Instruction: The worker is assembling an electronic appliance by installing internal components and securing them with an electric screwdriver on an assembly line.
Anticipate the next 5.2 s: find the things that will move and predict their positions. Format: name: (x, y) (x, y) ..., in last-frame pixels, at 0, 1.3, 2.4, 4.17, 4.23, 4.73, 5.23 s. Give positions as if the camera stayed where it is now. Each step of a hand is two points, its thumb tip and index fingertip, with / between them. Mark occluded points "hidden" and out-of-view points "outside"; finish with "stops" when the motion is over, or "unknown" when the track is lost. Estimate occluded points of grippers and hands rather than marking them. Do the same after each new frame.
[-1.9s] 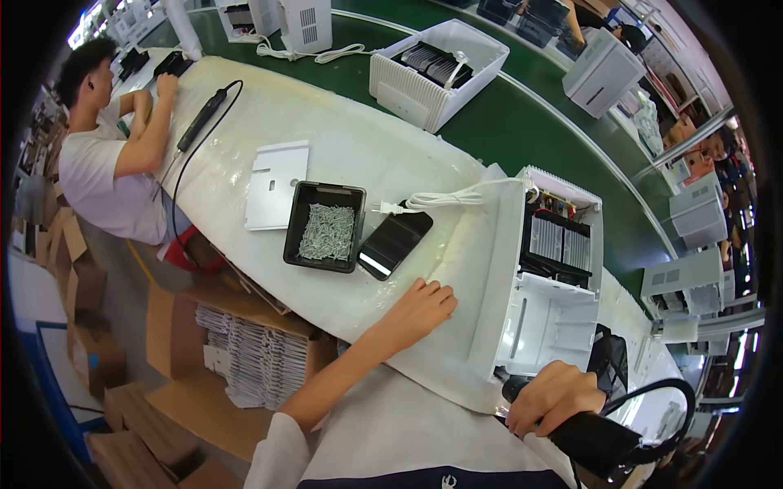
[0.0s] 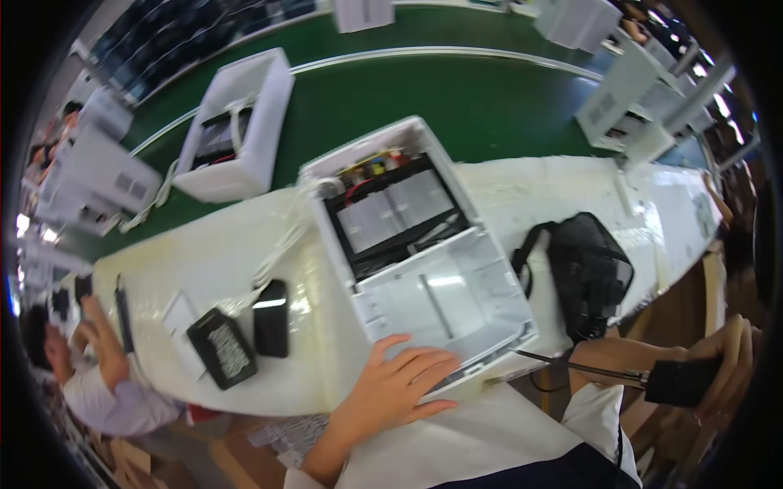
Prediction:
black electric screwdriver: (691, 383) (641, 355) (621, 392) (689, 320) (689, 319) (695, 322) (673, 322)
white appliance housing with cord: (416, 257) (423, 256) (420, 253) (536, 39) stops
white appliance housing with cord: (235, 128) (235, 128) (235, 128) (235, 128) (235, 128) (235, 128) (331, 95)
left hand: (452, 397)/(464, 365) (438, 393)/(452, 364) (446, 382)/(455, 362) (456, 166)/(450, 147) (459, 181)/(456, 157) (368, 124)/(375, 104) (328, 118)/(317, 104)

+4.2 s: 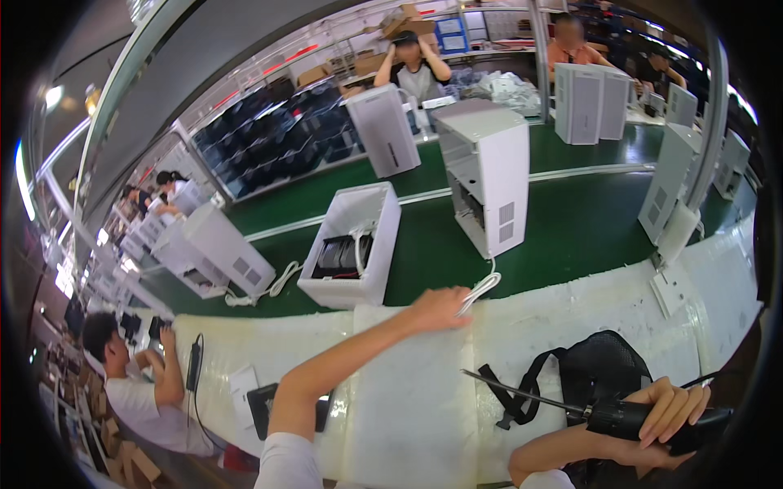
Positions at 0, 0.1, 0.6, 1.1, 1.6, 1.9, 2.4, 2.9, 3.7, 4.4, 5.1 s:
black electric screwdriver: (648, 423) (644, 425) (595, 442) (641, 437) (574, 362) (469, 335) (408, 349) stops
white appliance housing with cord: (351, 244) (351, 244) (351, 244) (377, 241) (386, 334) (388, 386) (384, 390) (384, 390) (404, 383) (413, 387) (420, 383)
left hand: (469, 301)/(466, 285) (472, 314)/(472, 293) (385, 274)/(389, 261) (366, 265)/(359, 253) (386, 413)/(378, 398) (394, 472)/(393, 459) (404, 361)/(420, 356) (430, 482)/(454, 440) (441, 480)/(448, 450) (444, 471)/(445, 464) (442, 467)/(445, 461)
right hand: (688, 442)/(691, 417) (686, 442)/(693, 411) (674, 471)/(677, 433) (686, 424)/(694, 401) (637, 298)/(575, 310) (485, 294)/(475, 305) (477, 379)/(476, 358) (454, 462)/(452, 455) (460, 463)/(473, 459) (473, 462)/(489, 455) (482, 456)/(497, 449)

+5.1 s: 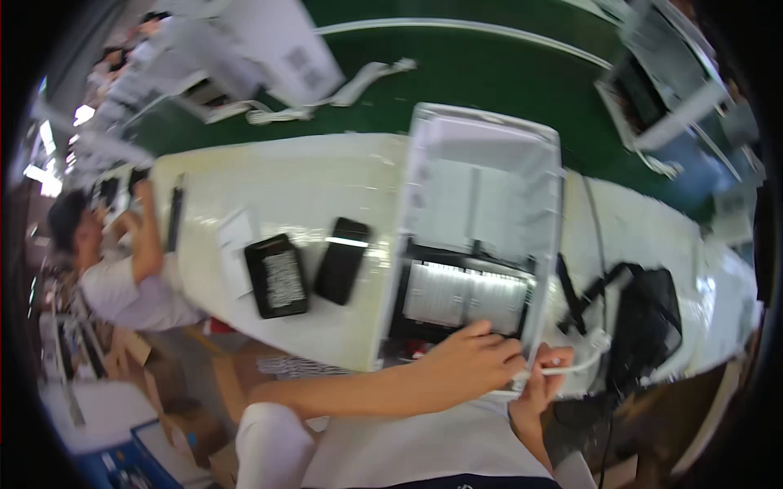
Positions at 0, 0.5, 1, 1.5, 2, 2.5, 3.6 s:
white appliance housing with cord: (471, 251) (471, 256) (471, 256) (471, 256) (471, 256) (463, 259) (446, 250)
white plastic divider panel: (236, 251) (236, 251) (251, 245) (183, 233) (338, 310) (468, 217) (408, 231)
left hand: (492, 375)/(499, 369) (231, 247)/(216, 246) (251, 254)/(231, 253) (182, 240)/(180, 233) (381, 222)/(421, 227) (390, 228)/(382, 183) (381, 239)/(376, 186)
right hand: (532, 366)/(543, 359) (541, 351)/(541, 345) (547, 363)/(544, 359) (580, 400)/(579, 386) (426, 356)/(360, 343) (527, 240)/(531, 216) (491, 250)/(475, 232)

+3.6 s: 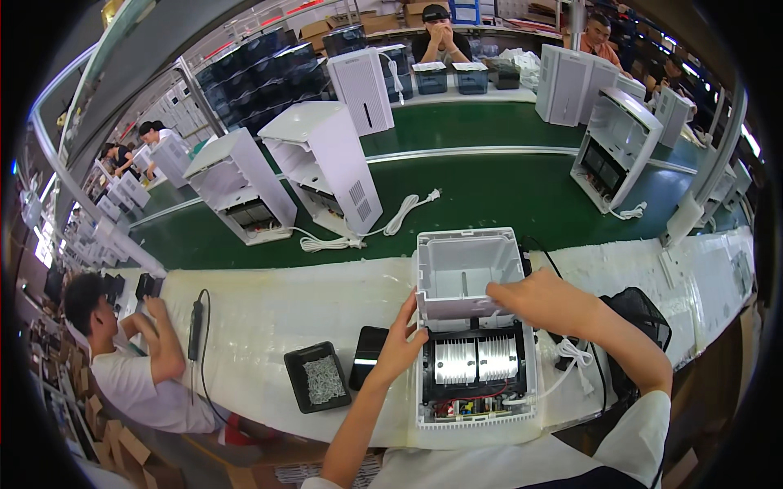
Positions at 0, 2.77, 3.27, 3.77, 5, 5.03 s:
black electric screwdriver: hidden hidden hidden (683, 438) (621, 434) (620, 433)
white appliance housing with cord: (473, 330) (463, 351) stops
white plastic divider panel: (465, 307) (463, 339) stops
left hand: (425, 332)/(413, 294) (399, 429)/(400, 428) (451, 455)/(450, 441) (328, 384)/(328, 375) (296, 378)/(295, 375) (297, 378)/(296, 375)

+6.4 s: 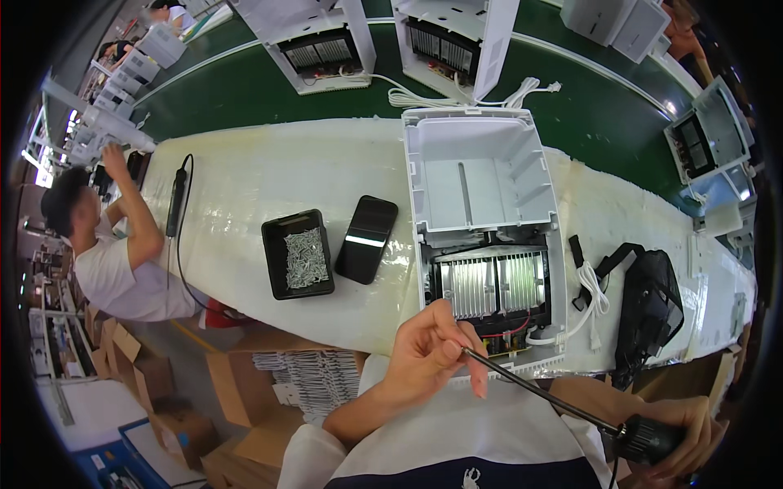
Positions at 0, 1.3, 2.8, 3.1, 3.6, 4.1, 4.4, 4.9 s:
black electric screwdriver: (661, 441) (519, 435) (426, 428) (418, 423) (477, 431) (679, 425) (680, 421) (690, 372)
left hand: (442, 347)/(455, 344) (314, 264)/(311, 249) (318, 238)/(312, 241) (312, 240)/(307, 245) (381, 282)/(376, 275) (459, 343)/(465, 333) (476, 336)/(481, 327) (480, 302)/(485, 254)

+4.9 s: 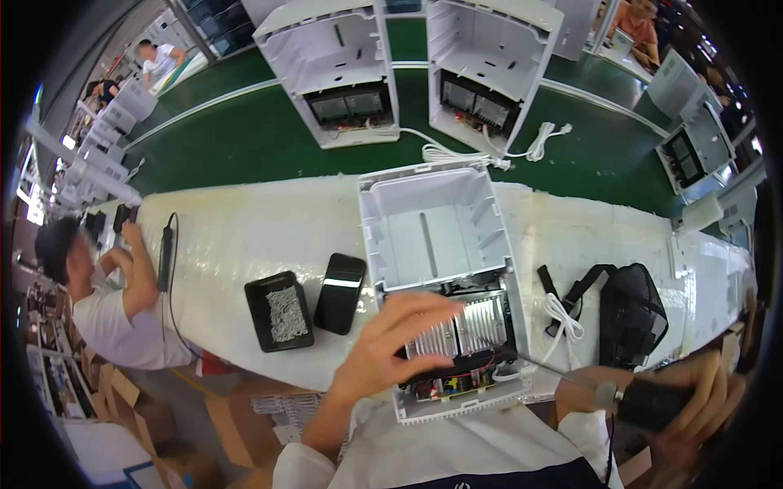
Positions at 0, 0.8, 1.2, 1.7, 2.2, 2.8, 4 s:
black electric screwdriver: (673, 406) (634, 237) (596, 239) (587, 237) (574, 229) (583, 229) (569, 377)
white appliance housing with cord: (443, 287) (459, 284) (450, 284) stops
white plastic divider panel: (445, 280) (464, 280) (454, 280) stops
left hand: (450, 355)/(453, 313) (457, 286)/(449, 282) (452, 286)/(442, 282) (450, 282)/(433, 279) (442, 276)/(425, 276) (416, 283)/(403, 248) (308, 294)/(303, 291)
right hand: (703, 411)/(727, 396) (631, 267)/(633, 219) (577, 261)/(590, 223) (573, 260)/(578, 223) (570, 277)/(561, 224) (568, 257)/(557, 223) (627, 439)/(647, 404)

